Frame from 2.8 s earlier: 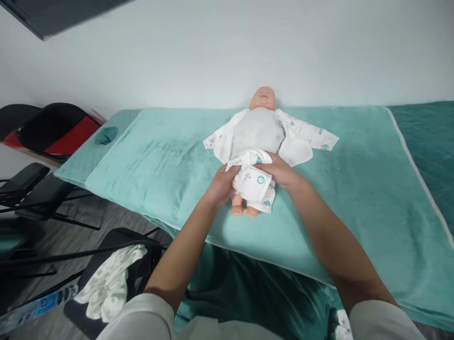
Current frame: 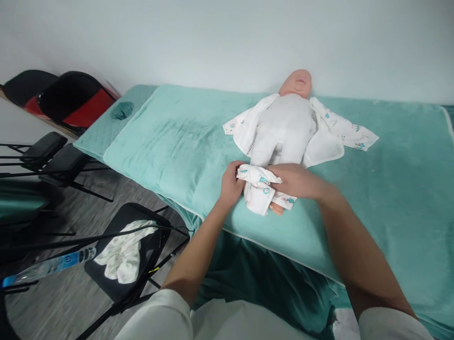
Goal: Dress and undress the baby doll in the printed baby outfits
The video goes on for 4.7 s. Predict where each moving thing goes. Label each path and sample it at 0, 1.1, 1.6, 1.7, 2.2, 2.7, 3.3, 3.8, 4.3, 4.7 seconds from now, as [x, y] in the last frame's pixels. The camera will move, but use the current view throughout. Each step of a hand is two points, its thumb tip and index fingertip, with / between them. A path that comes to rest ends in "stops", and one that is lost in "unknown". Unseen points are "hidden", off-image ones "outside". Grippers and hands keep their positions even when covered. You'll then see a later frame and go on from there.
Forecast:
white printed baby pants: [262, 188] [264, 179] [269, 180] [269, 181] [268, 186] [268, 189] [267, 187] [270, 181] [274, 173] [273, 173]
left hand: [243, 176]/[244, 166] [247, 165]/[247, 165] [238, 166]/[236, 156] [240, 167]/[242, 157] [238, 173]/[242, 174] [253, 176]/[255, 170] [254, 178]/[255, 172] [252, 161]/[245, 161] [252, 130]/[247, 133] [261, 157]/[256, 155]
right hand: [267, 184]/[268, 184] [268, 173]/[271, 173] [274, 171]/[273, 168] [277, 168]/[274, 170] [276, 176]/[276, 175] [267, 177]/[265, 177] [269, 166]/[267, 170] [281, 157]/[282, 162] [308, 141]/[309, 140] [302, 143]/[303, 141]

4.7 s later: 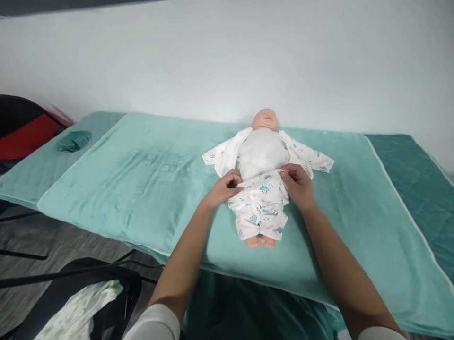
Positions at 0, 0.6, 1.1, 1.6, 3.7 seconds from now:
white printed baby pants: [260, 203] [259, 192] [259, 194] [261, 190] [259, 187]
left hand: [246, 189]/[241, 187] [236, 152]/[233, 153] [241, 156]/[242, 154] [242, 143]/[241, 144] [246, 167]/[246, 158]
right hand: [281, 173]/[281, 169] [284, 169]/[285, 168] [285, 178]/[289, 174] [283, 154]/[284, 153] [278, 170]/[277, 159]

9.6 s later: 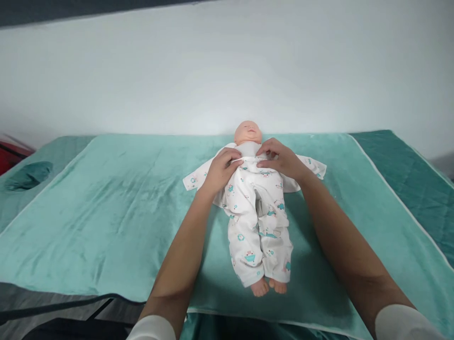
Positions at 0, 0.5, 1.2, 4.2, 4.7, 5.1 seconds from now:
white printed baby pants: [256, 215] [256, 206] [255, 204] [259, 210] stops
left hand: [242, 161]/[240, 161] [236, 144]/[237, 147] [233, 151]/[239, 146] unknown
right hand: [255, 165]/[258, 157] [269, 145]/[274, 154] [267, 150]/[267, 153] [271, 174]/[265, 170] unknown

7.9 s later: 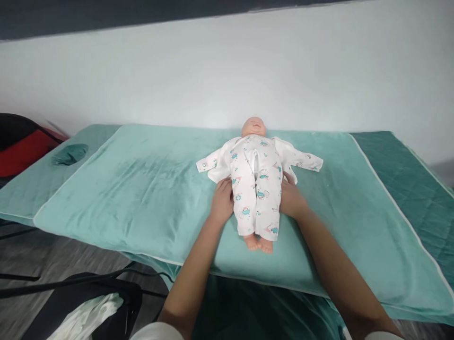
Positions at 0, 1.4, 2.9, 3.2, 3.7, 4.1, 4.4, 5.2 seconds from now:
white printed baby pants: [256, 187] [256, 191] [254, 195] [255, 192] [255, 195] [254, 200] [254, 198] [257, 205]
left hand: [235, 190]/[240, 182] [240, 239]/[242, 230] [244, 241]/[249, 236] [259, 241]/[264, 230] [262, 246]/[261, 249] [237, 247]/[243, 242] [234, 247]/[240, 240] [224, 232]/[229, 228]
right hand: [269, 196]/[260, 188] [272, 234]/[265, 231] [278, 245]/[274, 234] [271, 250]/[272, 250] [280, 258]/[279, 257] [275, 264]/[274, 253] [255, 246]/[251, 243] [280, 223]/[277, 216]

